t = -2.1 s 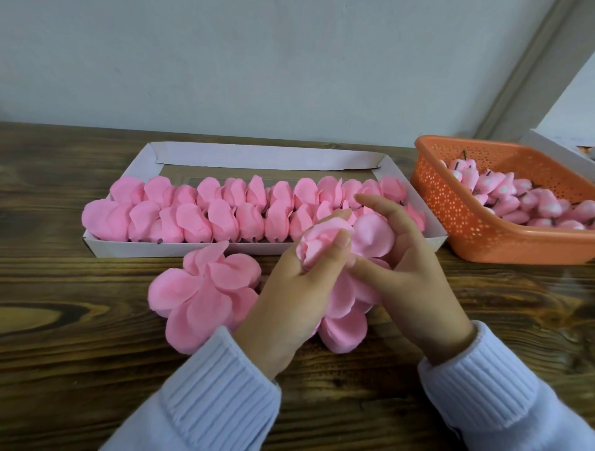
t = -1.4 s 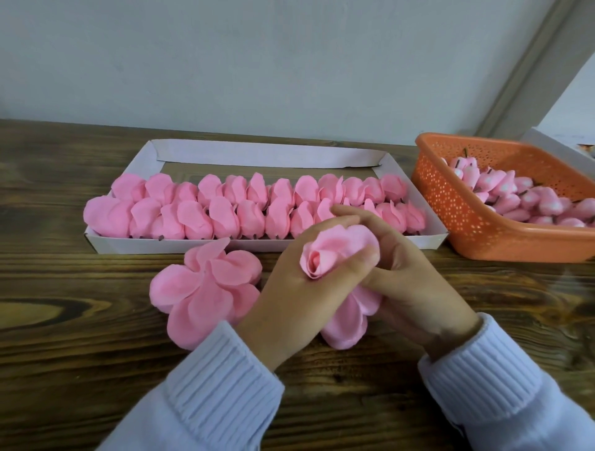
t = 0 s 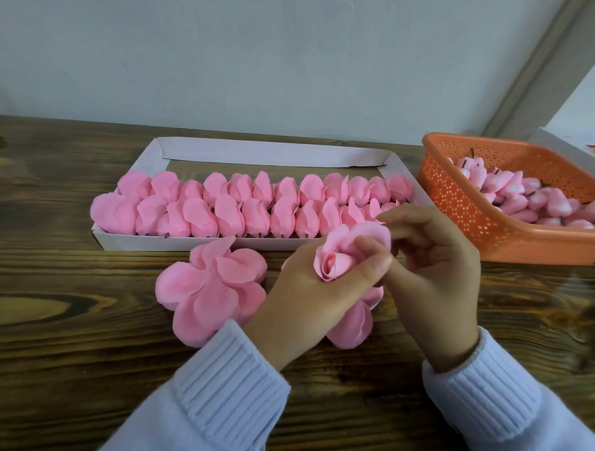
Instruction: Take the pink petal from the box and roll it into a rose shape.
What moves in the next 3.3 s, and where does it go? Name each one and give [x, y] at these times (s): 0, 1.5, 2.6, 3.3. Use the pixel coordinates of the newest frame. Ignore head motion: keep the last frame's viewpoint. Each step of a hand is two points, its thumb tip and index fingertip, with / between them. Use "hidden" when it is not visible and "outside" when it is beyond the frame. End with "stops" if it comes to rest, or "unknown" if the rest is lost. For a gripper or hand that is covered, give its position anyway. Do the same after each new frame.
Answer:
pink rose bud on a short stem: [342, 253] [332, 255] [329, 249] [318, 240]
left hand: [386, 253]/[381, 277] [394, 268]/[399, 244] [379, 242]/[398, 252] [364, 225]/[375, 245]
right hand: [355, 241]/[377, 217] [336, 274]/[306, 253] [383, 226]/[380, 201] [337, 267]/[329, 229]

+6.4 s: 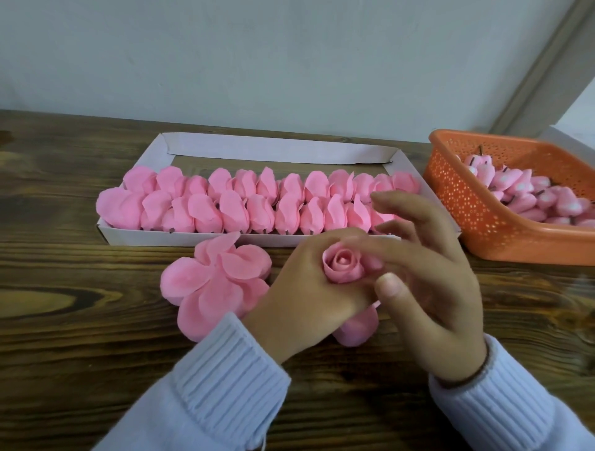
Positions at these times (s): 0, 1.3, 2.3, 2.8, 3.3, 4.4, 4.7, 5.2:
pink rose bud on a short stem: [345, 261] [320, 246] [281, 229] [293, 243] [292, 234] [303, 237] [293, 233] [292, 231]
pink five-lobed petal sheet: [221, 274] [221, 274] [221, 274] [285, 224] [337, 183] [351, 259] [345, 244] [337, 233]
left hand: [395, 288]/[417, 277] [387, 237]/[387, 258] [331, 201]/[330, 255] [355, 207]/[346, 266] [316, 180]/[309, 243] [331, 201]/[357, 187] [322, 196]/[343, 185] [325, 205]/[308, 151]
right hand: [383, 260]/[350, 227] [352, 264]/[316, 249] [342, 240]/[336, 240] unknown

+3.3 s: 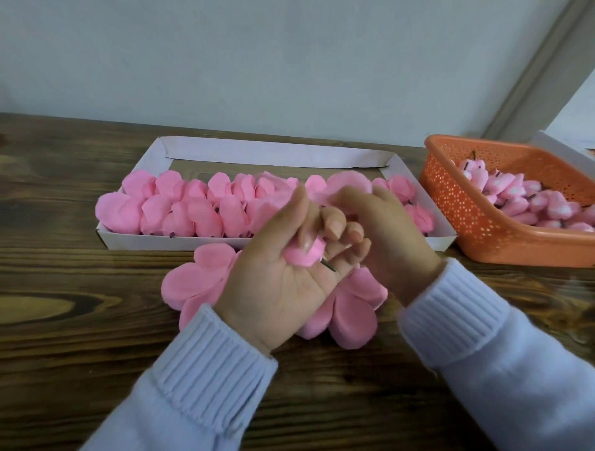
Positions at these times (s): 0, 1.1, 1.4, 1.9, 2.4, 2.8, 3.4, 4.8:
pink rose bud on a short stem: [296, 240] [305, 242] [294, 238] [293, 236] [302, 239] [336, 263] [303, 235] [313, 236]
pink five-lobed petal sheet: [337, 188] [354, 265] [348, 250] [340, 241] [353, 245] [372, 243] [351, 253] [365, 242]
left hand: [318, 187]/[313, 248] [333, 207]/[357, 193] [323, 202]/[344, 191] [327, 210]/[309, 157] [339, 207]/[335, 177] [384, 238]/[355, 164] [336, 220]/[309, 166] [357, 225]/[354, 202]
right hand: [331, 202]/[325, 205] [338, 239]/[371, 263] [341, 238]/[373, 263] [328, 252]/[333, 217] [349, 230]/[327, 235] [354, 232]/[351, 254] [322, 250]/[311, 219] [351, 230]/[344, 232]

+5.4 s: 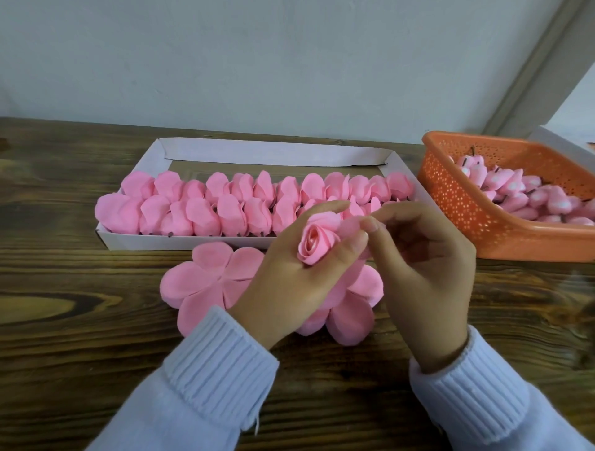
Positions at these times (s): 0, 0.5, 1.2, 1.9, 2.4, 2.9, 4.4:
pink rose bud on a short stem: [318, 239] [328, 248] [312, 239] [307, 235] [317, 248] [293, 223] [322, 229]
pink five-lobed petal sheet: [350, 249] [352, 260] [352, 256] [345, 274] [357, 290] [339, 245] [349, 219]
left hand: [363, 233]/[359, 202] [372, 246]/[378, 246] [363, 232]/[378, 243] [362, 216]/[382, 210] [378, 257]/[395, 255] [334, 208]/[348, 214] [374, 248]/[373, 239]
right hand: [363, 218]/[370, 219] [359, 219]/[366, 218] [385, 212]/[369, 203] [332, 245]/[332, 218] [334, 261]/[307, 232] [344, 234]/[346, 225] [327, 237]/[324, 210]

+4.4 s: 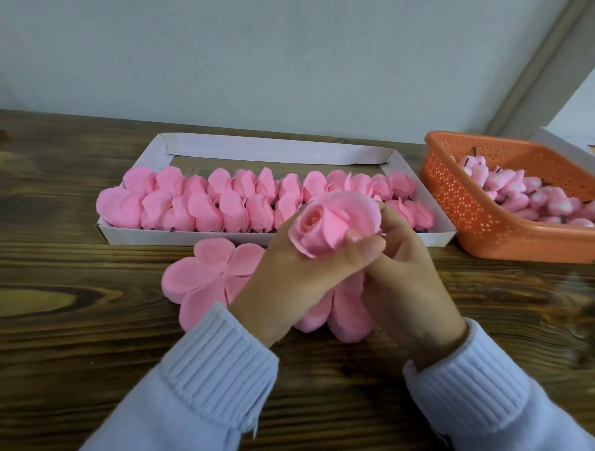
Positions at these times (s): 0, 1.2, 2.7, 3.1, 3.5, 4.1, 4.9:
pink rose bud on a short stem: [325, 226] [317, 235] [319, 240] [286, 217] [278, 215] [329, 233] [301, 219]
pink five-lobed petal sheet: [353, 216] [363, 224] [365, 237] [331, 214] [326, 218] [346, 213] hidden
left hand: [378, 245]/[376, 236] [373, 232]/[375, 235] [378, 257]/[379, 231] [338, 202]/[325, 214] [328, 197]/[333, 204] [397, 262]/[358, 252] [359, 223]/[341, 218]
right hand: [331, 233]/[327, 207] [358, 221]/[396, 197] [338, 250]/[311, 226] [344, 235]/[344, 226] [350, 228]/[354, 228] [398, 205]/[394, 201] [330, 254]/[328, 264]

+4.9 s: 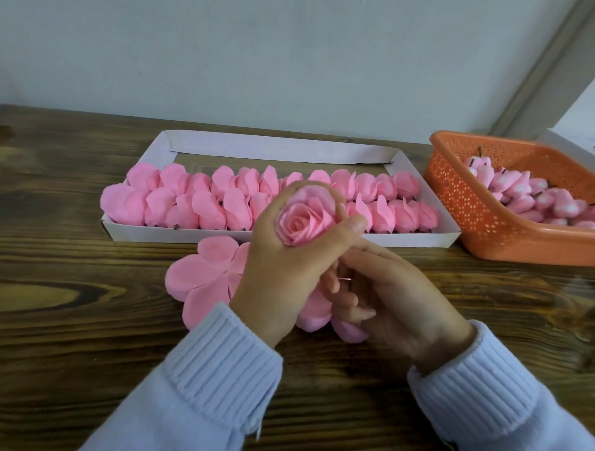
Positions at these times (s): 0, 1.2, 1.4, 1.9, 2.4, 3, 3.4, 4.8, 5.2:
pink rose bud on a short stem: [306, 218] [323, 234] [325, 237] [326, 234] [309, 230] [308, 235] [315, 237] [314, 237] [307, 233]
left hand: [365, 223]/[347, 217] [385, 231]/[383, 211] [385, 238]/[384, 232] [385, 235]/[393, 233] [370, 227]/[368, 239] [366, 212]/[374, 229] [375, 222]/[379, 235] [365, 209]/[379, 226] [353, 207]/[375, 223]
right hand: [334, 253]/[332, 263] [333, 239]/[298, 250] [340, 241]/[306, 232] [336, 237]/[299, 248] [334, 252]/[313, 251] [334, 251]/[306, 236] [339, 244]/[312, 249] [343, 240]/[312, 256] [327, 245]/[304, 228]

